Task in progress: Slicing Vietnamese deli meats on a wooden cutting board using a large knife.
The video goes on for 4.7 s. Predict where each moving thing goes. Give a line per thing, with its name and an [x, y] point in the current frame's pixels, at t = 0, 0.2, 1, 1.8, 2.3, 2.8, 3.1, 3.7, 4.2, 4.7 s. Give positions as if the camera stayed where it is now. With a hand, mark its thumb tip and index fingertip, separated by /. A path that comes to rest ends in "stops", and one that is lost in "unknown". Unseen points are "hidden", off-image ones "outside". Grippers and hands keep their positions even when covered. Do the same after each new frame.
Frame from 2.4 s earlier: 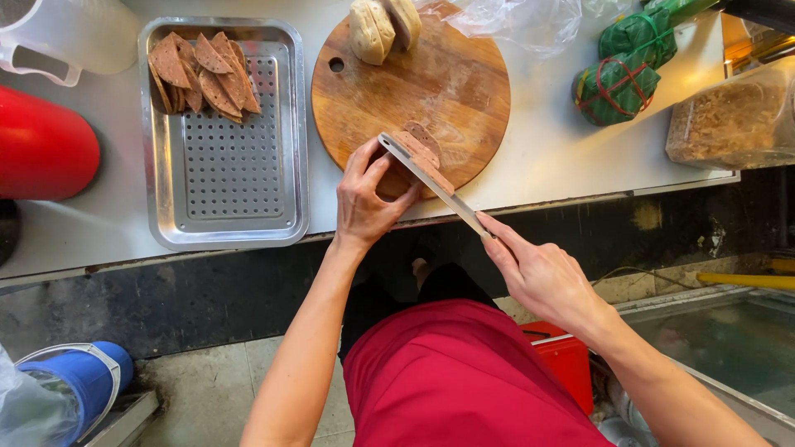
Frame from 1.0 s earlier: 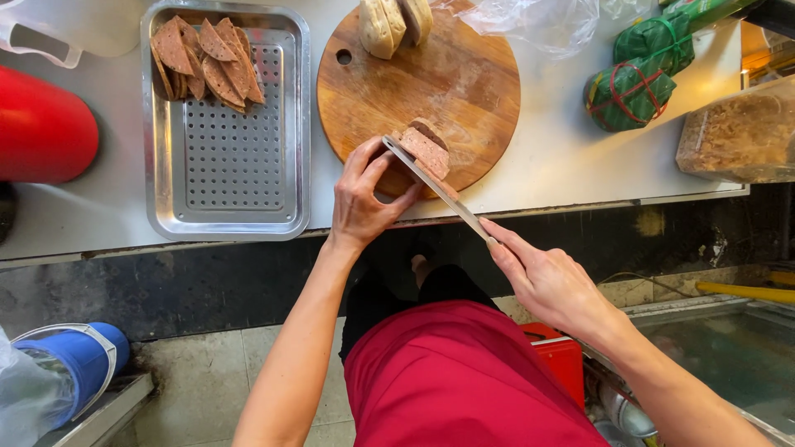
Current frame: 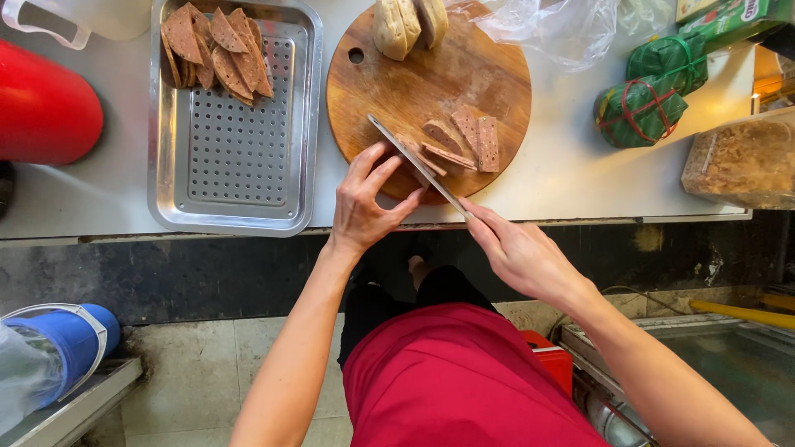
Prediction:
large knife with wooden handle: [441, 189] [438, 167] [419, 167] [443, 194] [438, 176] [436, 187] [445, 195] [420, 171] [460, 174] [448, 225]
reddish-brown deli meat: [410, 166] [408, 166] [404, 162] [404, 168] [401, 163] [403, 168] [405, 170] [403, 162] [446, 142] [448, 153]
left hand: [416, 192]/[397, 156] [413, 192]/[396, 154] [411, 189]/[392, 154] [411, 186]/[392, 149] [411, 184]/[391, 151] [410, 188]/[392, 154] [410, 187]/[392, 155] [409, 187]/[388, 156] [423, 162]/[417, 129] [427, 152]/[438, 135]
right hand: [475, 225]/[465, 199] [477, 203]/[468, 179] [458, 206]/[448, 185] [484, 232]/[468, 206] [477, 214]/[462, 193] [478, 224]/[464, 203] [482, 229]/[469, 207] [458, 206]/[444, 187] [483, 225]/[488, 184] [466, 276]/[470, 231]

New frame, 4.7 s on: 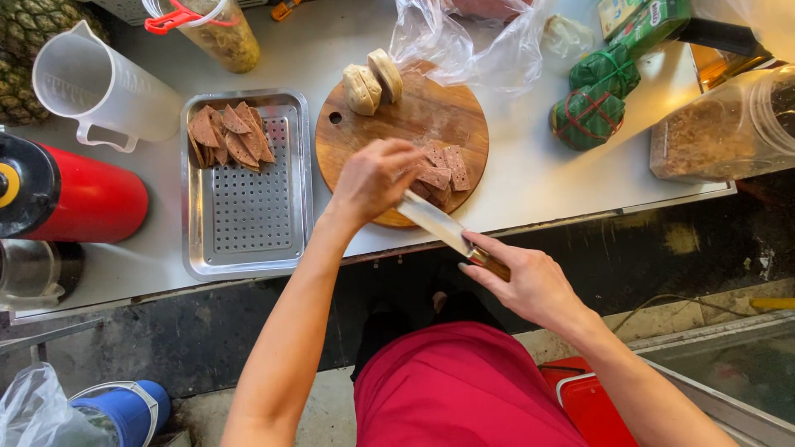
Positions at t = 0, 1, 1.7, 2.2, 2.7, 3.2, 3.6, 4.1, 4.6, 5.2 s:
large knife with wooden handle: [445, 228] [412, 219] [435, 180] [475, 149] [442, 129] [437, 215] [447, 218] [454, 219] [437, 207] [436, 207]
reddish-brown deli meat: [437, 171] [348, 150] [267, 124] stops
pale pork roll piece: [358, 93] [358, 93] [358, 93] [355, 134] [395, 195] stops
left hand: [416, 171]/[423, 156] [369, 157]/[362, 135] [345, 130]/[316, 86] [387, 142]/[336, 101] [414, 211]/[379, 170] [405, 209]/[389, 188] [404, 208]/[388, 188] [401, 205]/[388, 186] [398, 203]/[383, 184] [397, 205]/[381, 186]
right hand: [469, 271]/[466, 231] [430, 222]/[408, 226] [462, 202]/[441, 206] [502, 164]/[483, 175] [467, 194]/[463, 151] [471, 249]/[463, 218] [486, 247]/[476, 220] [495, 248]/[481, 220] [477, 231]/[464, 208] [475, 228]/[462, 206]

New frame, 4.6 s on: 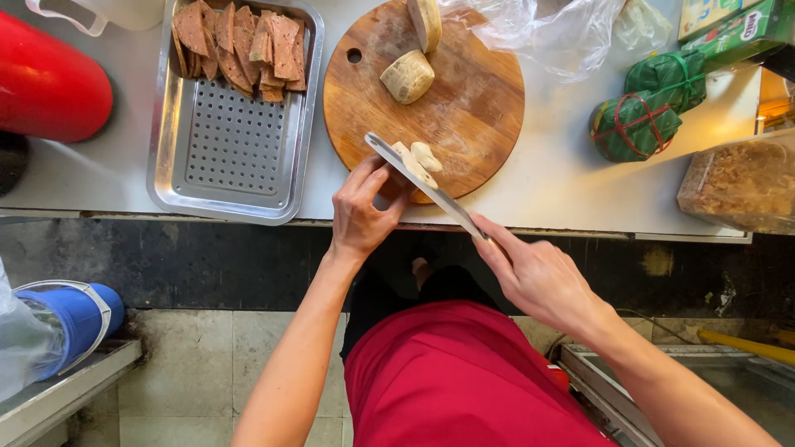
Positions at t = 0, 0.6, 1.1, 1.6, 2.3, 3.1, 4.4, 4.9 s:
large knife with wooden handle: [447, 205] [446, 204] [424, 182] [434, 194] [441, 205] [415, 182] [436, 183] [431, 205]
left hand: [406, 187]/[394, 163] [404, 188]/[392, 164] [404, 191]/[394, 166] [401, 190]/[391, 166] [397, 188]/[389, 164] [395, 191]/[384, 169] [393, 190]/[382, 169] [387, 192]/[380, 169]
right hand: [483, 245]/[476, 212] [481, 241]/[474, 209] [461, 219]/[452, 191] [467, 231]/[460, 204] [471, 238]/[464, 211] [455, 217]/[444, 195] [464, 216]/[452, 196] [467, 238]/[455, 214]

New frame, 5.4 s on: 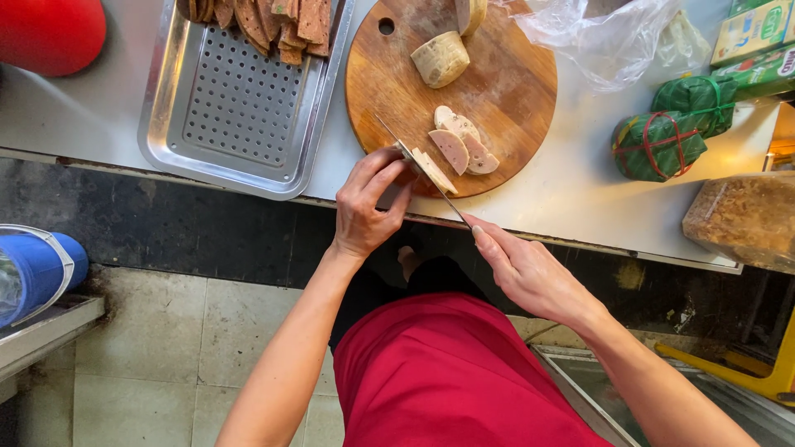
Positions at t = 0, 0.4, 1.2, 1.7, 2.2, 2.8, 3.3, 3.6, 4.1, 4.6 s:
large knife with wooden handle: [447, 199] [457, 172] [464, 224] [530, 230] [469, 223] [312, 144] [493, 145] [523, 159] [468, 176] [458, 203]
pale pork roll piece: [415, 168] [416, 165] [459, 161] [467, 159] [433, 132] [216, 66] [207, 73] stops
pale pork roll piece: [441, 60] [441, 60] [441, 60] [441, 60] [441, 60] [441, 60] [432, 70] [428, 111] [420, 150] [426, 150]
left hand: [406, 184]/[403, 159] [412, 180]/[405, 159] [445, 150]/[459, 132] [487, 149]/[471, 121] [463, 140]/[453, 116] [226, 46]/[213, 29] [430, 96]/[419, 40] [457, 127]/[425, 74] [434, 173]/[430, 135] [430, 172]/[427, 147]
right hand: [481, 236]/[468, 213] [485, 212]/[471, 193] [481, 275]/[491, 235] [554, 261]/[529, 249] [493, 249]/[469, 228] [340, 162]/[331, 169] [511, 182]/[487, 168] [542, 194]/[517, 168] [480, 233]/[489, 190] [476, 257]/[483, 223]

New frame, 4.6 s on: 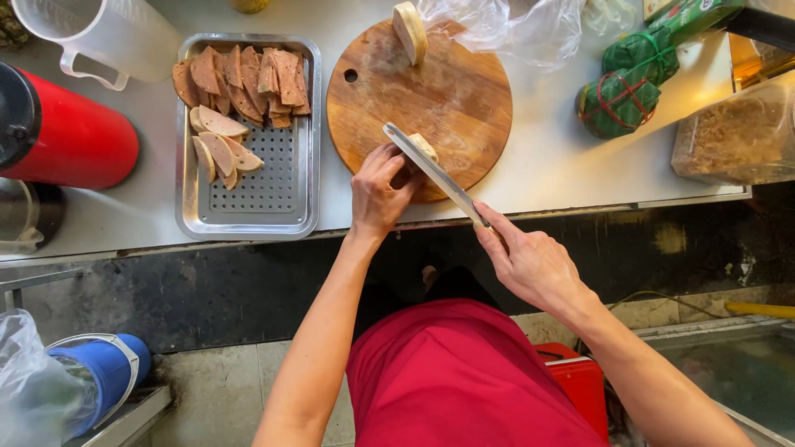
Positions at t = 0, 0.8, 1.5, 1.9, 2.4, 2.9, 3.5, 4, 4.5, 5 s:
large knife with wooden handle: [453, 192] [464, 197] [467, 185] [460, 203] [438, 173] [464, 210] [464, 210] [455, 204] [428, 172] [454, 204]
pale pork roll piece: [414, 158] [416, 158] [419, 156] [411, 162] [409, 161] [410, 169] [410, 172] [405, 170] stops
right hand: [483, 234]/[481, 204] [501, 238]/[492, 213] [501, 221]/[493, 201] [489, 239]/[483, 212] [466, 207]/[461, 181] [499, 253]/[492, 220] [501, 253]/[493, 224] [485, 244]/[480, 213] [461, 207]/[452, 182] [486, 239]/[481, 215]

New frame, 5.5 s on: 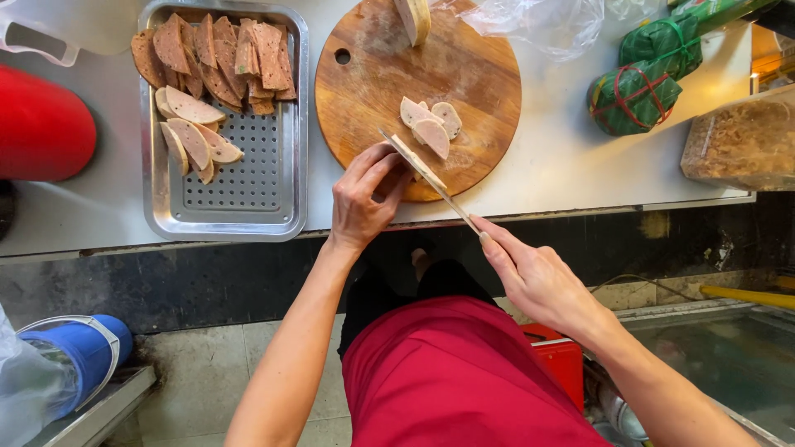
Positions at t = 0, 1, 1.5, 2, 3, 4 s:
large knife with wooden handle: [452, 204] [439, 190] [442, 200] [415, 169] [489, 191] [338, 195]
pale pork roll piece: [399, 165] [396, 159] [395, 158] [398, 153] [441, 133] [230, 145]
left hand: [407, 174]/[401, 153] [403, 174]/[397, 155] [402, 173]/[396, 155] [397, 175]/[388, 155] [410, 108]/[409, 84] [252, 122]/[237, 95]
right hand: [490, 246]/[478, 214] [477, 230]/[464, 204] [476, 234]/[463, 208] [453, 207]/[442, 188] [519, 242]/[506, 215] [366, 203]/[364, 222]

